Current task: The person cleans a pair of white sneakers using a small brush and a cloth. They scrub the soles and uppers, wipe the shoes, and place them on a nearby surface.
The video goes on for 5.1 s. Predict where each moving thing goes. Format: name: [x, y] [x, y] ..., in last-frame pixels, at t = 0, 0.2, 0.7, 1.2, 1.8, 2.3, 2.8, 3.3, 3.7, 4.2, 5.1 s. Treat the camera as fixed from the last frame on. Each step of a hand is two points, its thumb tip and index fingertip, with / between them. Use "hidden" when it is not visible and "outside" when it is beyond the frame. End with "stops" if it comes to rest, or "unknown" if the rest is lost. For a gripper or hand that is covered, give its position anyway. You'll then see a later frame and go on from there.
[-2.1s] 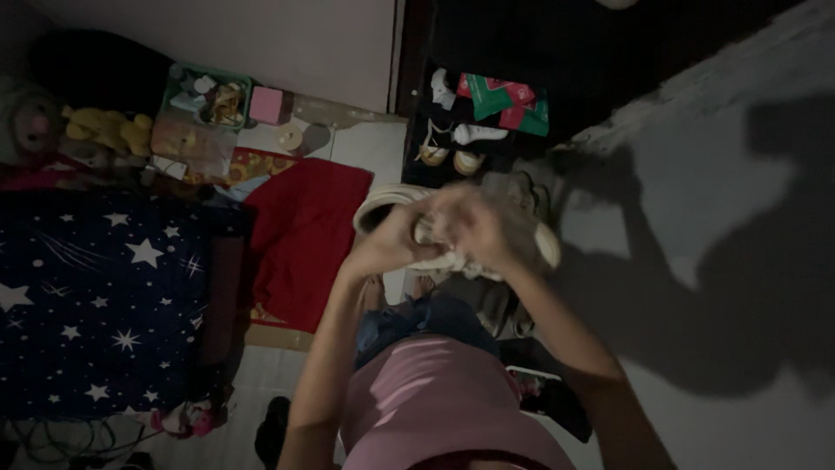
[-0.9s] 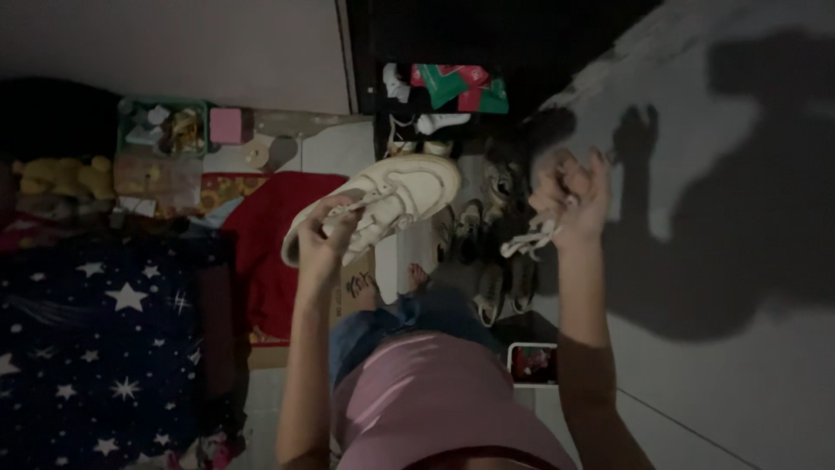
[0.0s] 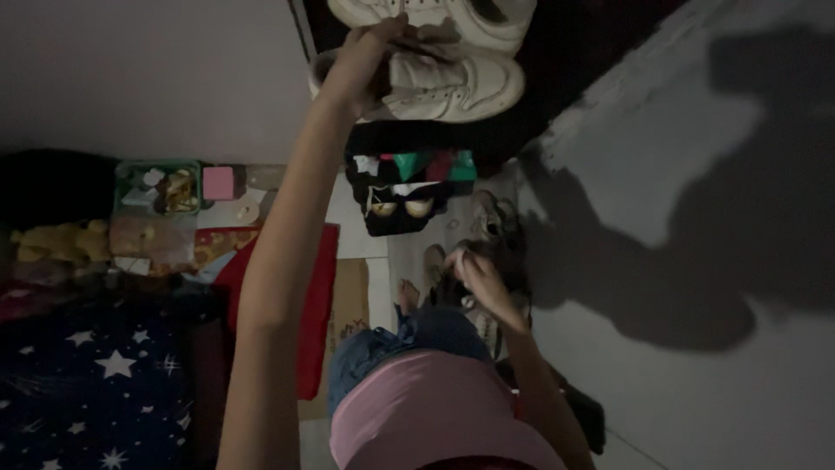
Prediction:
white shoelace: [461, 264] [459, 251] [445, 225] [401, 231] [361, 206] [339, 314] [367, 271] [365, 340] [394, 313] [405, 321] [378, 308]
small white wipe cloth: hidden hidden hidden hidden [378, 198] [348, 343] [365, 325] [381, 309] [412, 268] [436, 299] [407, 316]
left hand: [396, 24]/[401, 18] [403, 26]/[413, 26] [401, 186]/[388, 184] [372, 277]/[384, 296] [342, 295]/[345, 309] [333, 297]/[324, 311] [344, 290]/[353, 300] [318, 271]/[316, 259] [378, 342]/[402, 353] [393, 320]/[391, 293] [404, 343]/[384, 293]
right hand: [464, 251]/[449, 267] [463, 239]/[455, 258] [443, 193]/[430, 214] [410, 195]/[406, 193] [370, 199]/[370, 195] [360, 337]/[350, 338] [373, 304]/[376, 291] [392, 302]/[380, 294] [428, 262]/[416, 255] [441, 290]/[438, 287] [409, 324]/[400, 317]

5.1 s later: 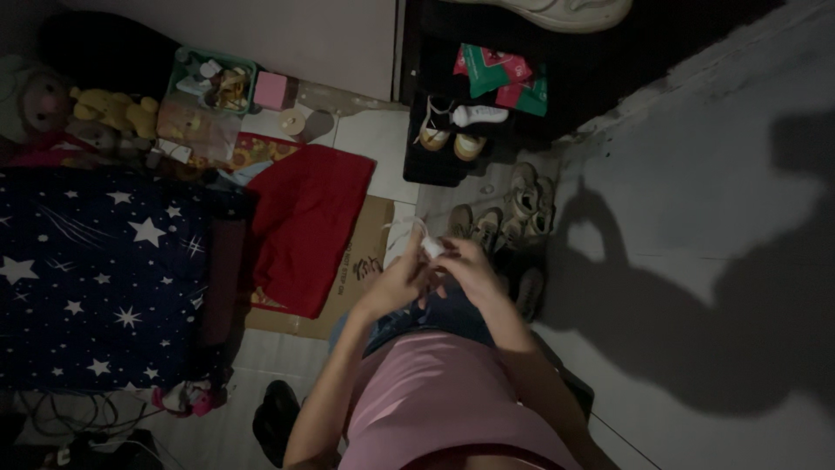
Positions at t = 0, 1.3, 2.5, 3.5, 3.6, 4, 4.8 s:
white shoelace: [408, 232] [430, 246] [442, 239] [438, 258] [429, 255] [432, 232] [449, 249]
small white wipe cloth: [434, 248] [494, 168] [462, 204] [594, 154] [582, 158] [487, 196] [492, 197]
left hand: [428, 271]/[419, 217] [351, 340]/[383, 324] [434, 255]/[432, 260] [290, 356]/[289, 367] [286, 347]/[291, 356] [334, 278]/[318, 256] [407, 296]/[410, 295]
right hand: [435, 256]/[428, 248] [490, 170]/[487, 159] [463, 208]/[458, 201] [598, 157]/[597, 146] [587, 160]/[589, 146] [491, 202]/[496, 178] [498, 201]/[492, 192]

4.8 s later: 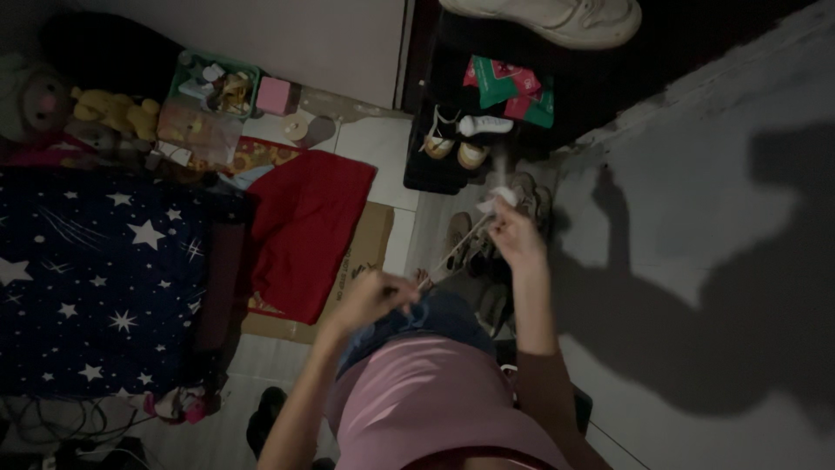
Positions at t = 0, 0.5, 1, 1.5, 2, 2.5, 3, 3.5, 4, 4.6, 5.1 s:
white shoelace: [454, 251] [371, 336] [321, 273] [398, 263] [434, 274] [481, 219] [462, 193] [477, 180] [553, 137] [493, 163] [468, 175]
small white wipe cloth: [498, 200] [543, 175] [540, 187] [503, 284] [497, 288] [489, 84] [478, 90] [478, 90] [478, 90] [478, 90] hidden
left hand: [413, 296]/[416, 295] [363, 342]/[365, 340] [338, 299]/[341, 292] [389, 285]/[396, 275] [439, 277]/[434, 267] [484, 228]/[467, 228] [479, 193]/[482, 168] [465, 231]/[476, 167] [456, 162]/[455, 178] [437, 194]/[450, 188] [391, 165]/[396, 155]
right hand: [503, 204]/[496, 195] [543, 178]/[538, 170] [562, 198]/[539, 185] [511, 283]/[510, 279] [496, 290]/[498, 280] [472, 104]/[469, 81] [472, 212]/[461, 199] [544, 190]/[530, 181] [783, 81]/[753, 80] [411, 228]/[413, 208] [473, 143]/[464, 150]

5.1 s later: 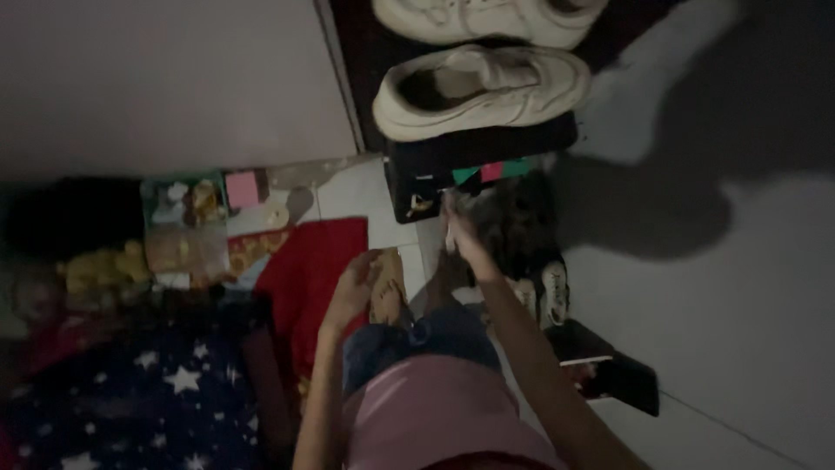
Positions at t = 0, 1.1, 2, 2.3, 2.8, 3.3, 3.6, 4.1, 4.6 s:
white sneaker: [480, 91] [483, 107] [516, 141] [576, 141] [491, 198] [458, 191] [427, 184] [397, 207] [392, 214]
beige insole: hidden hidden hidden hidden hidden hidden hidden [454, 255] [438, 273]
left hand: [376, 269]/[377, 255] [424, 163]/[393, 100] [461, 209]/[427, 201] [484, 278]/[456, 206] [422, 187]/[481, 172] [399, 181]/[457, 162] [379, 211]/[428, 177] [351, 238]/[387, 190] [354, 233]/[392, 189]
right hand: [445, 207]/[438, 216] [460, 247]/[451, 238] [698, 86]/[689, 103] [762, 70]/[766, 70] [595, 54]/[588, 46] [532, 166]/[540, 156] [490, 250]/[489, 225] [472, 272]/[458, 241] [474, 294]/[440, 280]

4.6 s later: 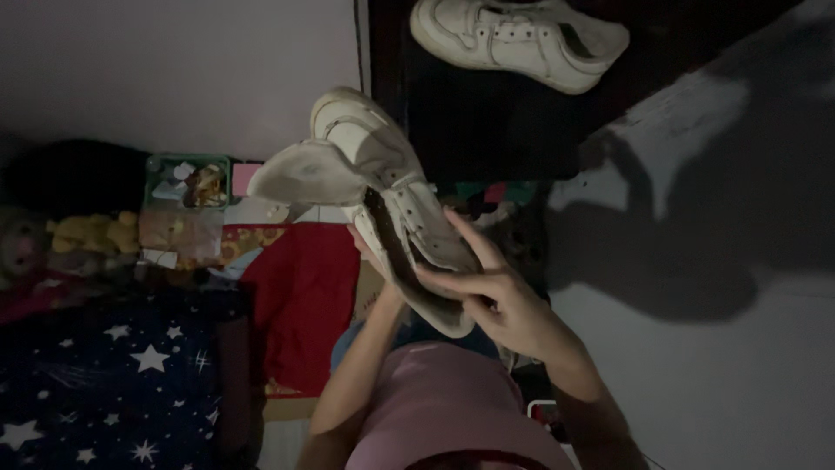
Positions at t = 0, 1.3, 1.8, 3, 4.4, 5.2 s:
white sneaker: [389, 211] [407, 184] [369, 154] [382, 179] [332, 205] [473, 208]
beige insole: [424, 272] [494, 242] [527, 236] [470, 115] [483, 96] [483, 96]
left hand: [349, 225]/[392, 189] [368, 200]/[400, 183] [335, 175]/[357, 152] [334, 177]/[385, 154] [309, 247]/[324, 209] [422, 216]/[388, 129]
right hand: [456, 297]/[425, 279] [519, 250]/[511, 246] [598, 286]/[590, 274] [541, 148]/[543, 127] [407, 274]/[429, 194] [530, 246]/[541, 189]

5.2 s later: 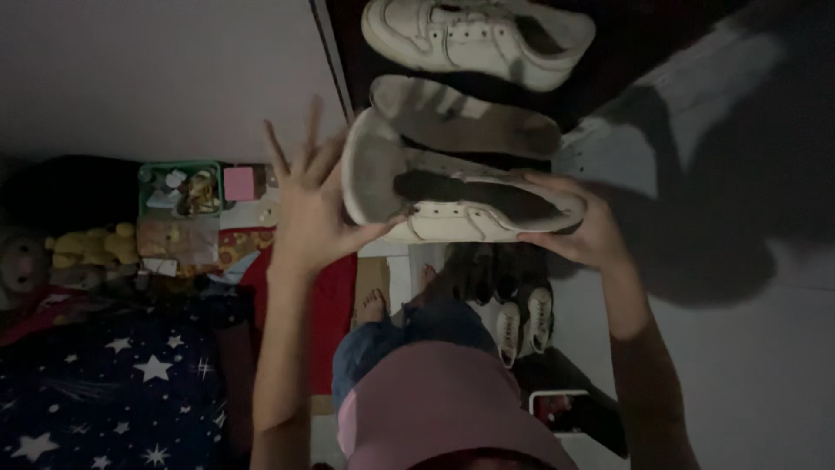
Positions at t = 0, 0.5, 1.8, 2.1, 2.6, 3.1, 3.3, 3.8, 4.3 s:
white sneaker: [463, 202] [459, 163] [480, 140] [473, 142] [462, 120] stops
white sneaker: [479, 39] [479, 39] [479, 39] [479, 39] [471, 26] [466, 22] [462, 21] [468, 20] [472, 25]
beige insole: [465, 120] [465, 120] [652, 47] [507, 66] [477, 61] stops
left hand: [408, 217]/[368, 130] [388, 232]/[384, 103] [415, 191]/[440, 79] [417, 198]/[419, 88] [368, 21]/[368, 1] [449, 53]/[466, 3] [468, 38]/outside [462, 61]/outside [460, 62]/outside
right hand: [522, 239]/[530, 180] [515, 195]/[506, 120] [694, 148]/[722, 93] [570, 104]/[557, 75] [529, 41]/[529, 15] [519, 63]/[521, 33] [519, 57]/[519, 20] [504, 21]/[512, 14] [511, 11]/[515, 12]

